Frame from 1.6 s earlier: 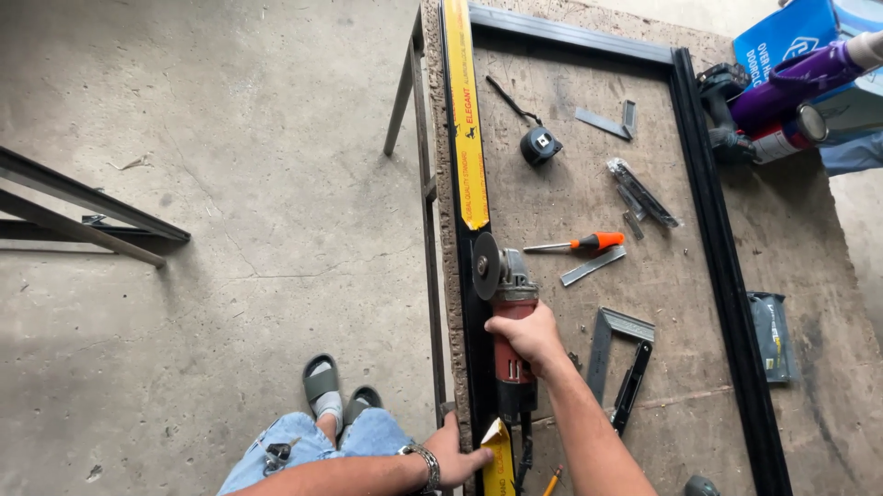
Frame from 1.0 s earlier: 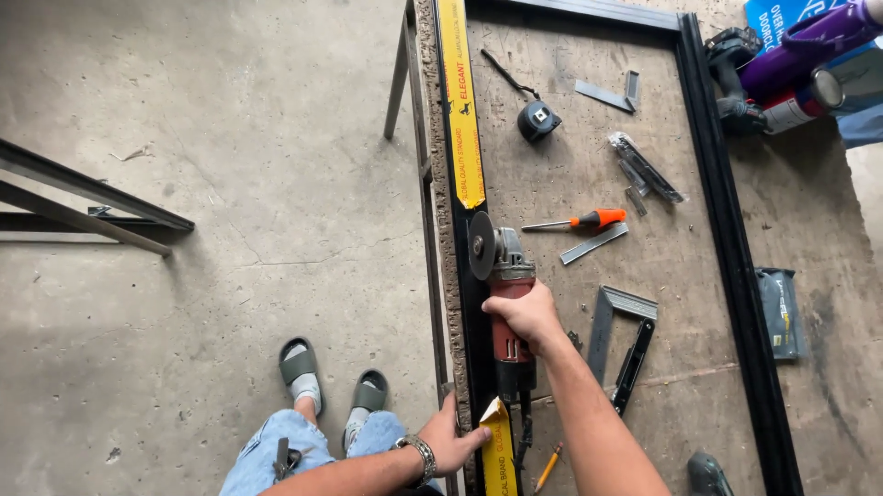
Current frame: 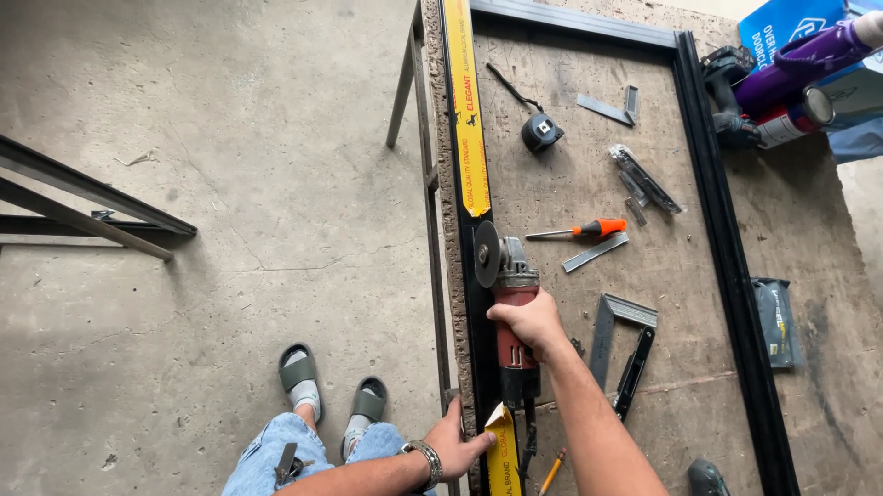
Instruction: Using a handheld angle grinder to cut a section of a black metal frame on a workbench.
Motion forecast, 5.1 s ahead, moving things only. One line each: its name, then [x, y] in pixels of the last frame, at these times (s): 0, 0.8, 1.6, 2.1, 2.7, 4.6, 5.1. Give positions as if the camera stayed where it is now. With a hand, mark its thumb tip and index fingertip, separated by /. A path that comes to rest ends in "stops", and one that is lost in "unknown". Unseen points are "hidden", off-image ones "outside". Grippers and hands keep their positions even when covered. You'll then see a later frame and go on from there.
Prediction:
red angle grinder: [515, 306] [514, 308] [515, 314] [514, 312] [536, 317] [551, 320] [529, 321]
left hand: [493, 433]/[454, 396] [496, 434]/[456, 395] [494, 434]/[455, 395] [492, 437]/[457, 396] [524, 431]/[505, 370] [502, 439]/[452, 435] [505, 443]/[451, 405]
right hand: [489, 313]/[509, 298] [489, 316]/[508, 301] [490, 318]/[510, 304] [491, 322]/[508, 308] [509, 312]/[521, 309] [521, 332]/[539, 319] [505, 335]/[522, 318]

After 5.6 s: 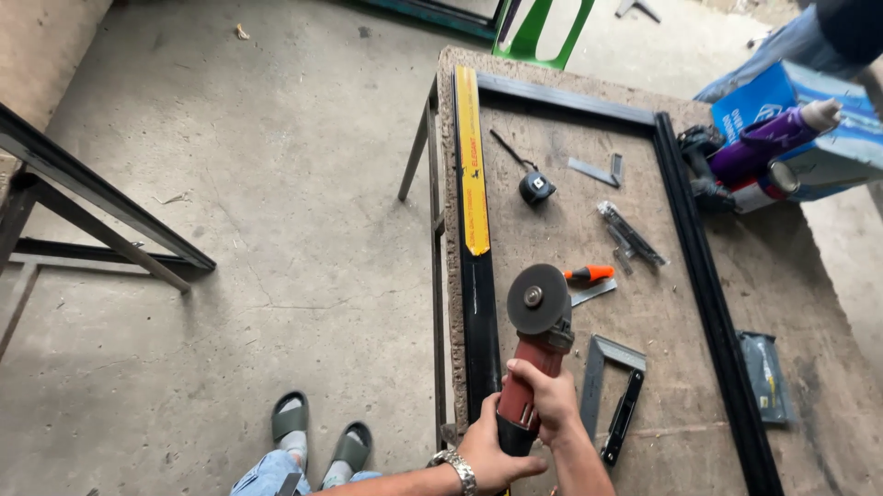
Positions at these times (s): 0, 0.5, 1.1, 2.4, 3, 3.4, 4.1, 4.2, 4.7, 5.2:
red angle grinder: [534, 361] [537, 363] [521, 347] [515, 351] stops
left hand: [544, 462]/[509, 400] [533, 456]/[509, 423] [501, 470]/[449, 431] stops
right hand: [510, 361]/[515, 364] [512, 367]/[524, 361] [498, 356]/[514, 346] [492, 362]/[508, 352] stops

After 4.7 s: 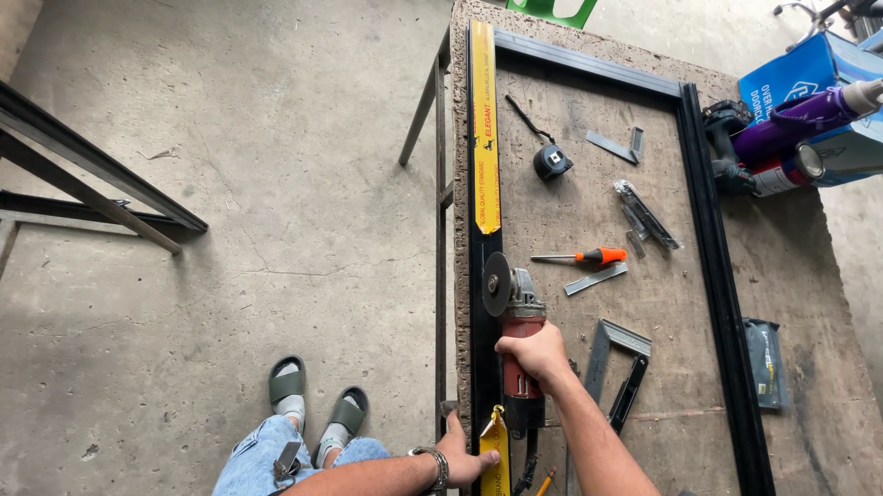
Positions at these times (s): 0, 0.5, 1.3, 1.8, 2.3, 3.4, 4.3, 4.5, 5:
red angle grinder: [520, 335] [520, 338] [519, 341] [519, 347] [518, 351] [519, 356] [520, 361] stops
right hand: [497, 345]/[517, 332] [497, 347]/[517, 334] [495, 351]/[514, 339] [496, 358]/[516, 344] [496, 361]/[516, 349] [495, 368]/[512, 359] [494, 374]/[513, 362] stops

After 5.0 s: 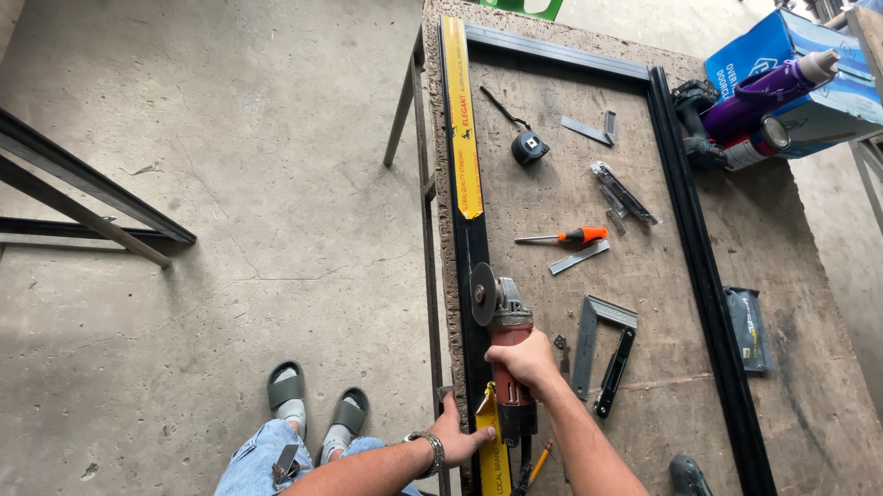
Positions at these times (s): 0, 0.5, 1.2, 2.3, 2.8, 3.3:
red angle grinder: [509, 343] [508, 346] [509, 349] [616, 407] [607, 414] [595, 454]
right hand: [486, 356]/[502, 345] [485, 359]/[504, 347] [485, 361]/[504, 348] [595, 407]/[590, 399] [586, 403]/[583, 402] [575, 435]/[569, 436]

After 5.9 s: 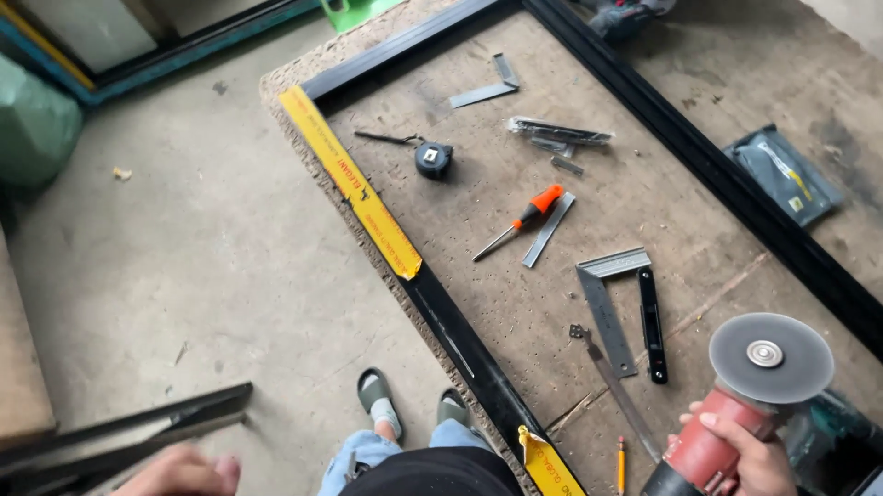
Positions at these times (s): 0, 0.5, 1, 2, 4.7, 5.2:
red angle grinder: [726, 424] [684, 370] [663, 350] [638, 329] [614, 308] [501, 306]
right hand: [707, 418]/[700, 412] [665, 375]/[655, 370] [646, 358]/[643, 342] [608, 334]/[611, 317] [577, 320]/[591, 304] [484, 329]/[492, 305]

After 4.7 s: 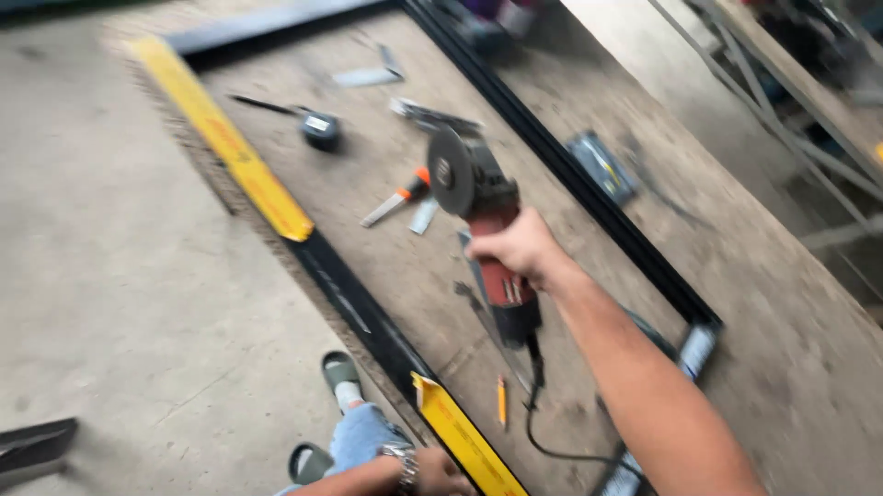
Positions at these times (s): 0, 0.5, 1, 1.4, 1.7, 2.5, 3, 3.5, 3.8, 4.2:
red angle grinder: [494, 237] [397, 260] [388, 265] [386, 269] stops
left hand: [478, 482]/[480, 479] [421, 374]/[377, 381] [424, 377]/[385, 379] stops
right hand: [465, 250]/[476, 236] [382, 283]/[388, 261] [373, 288]/[380, 270] stops

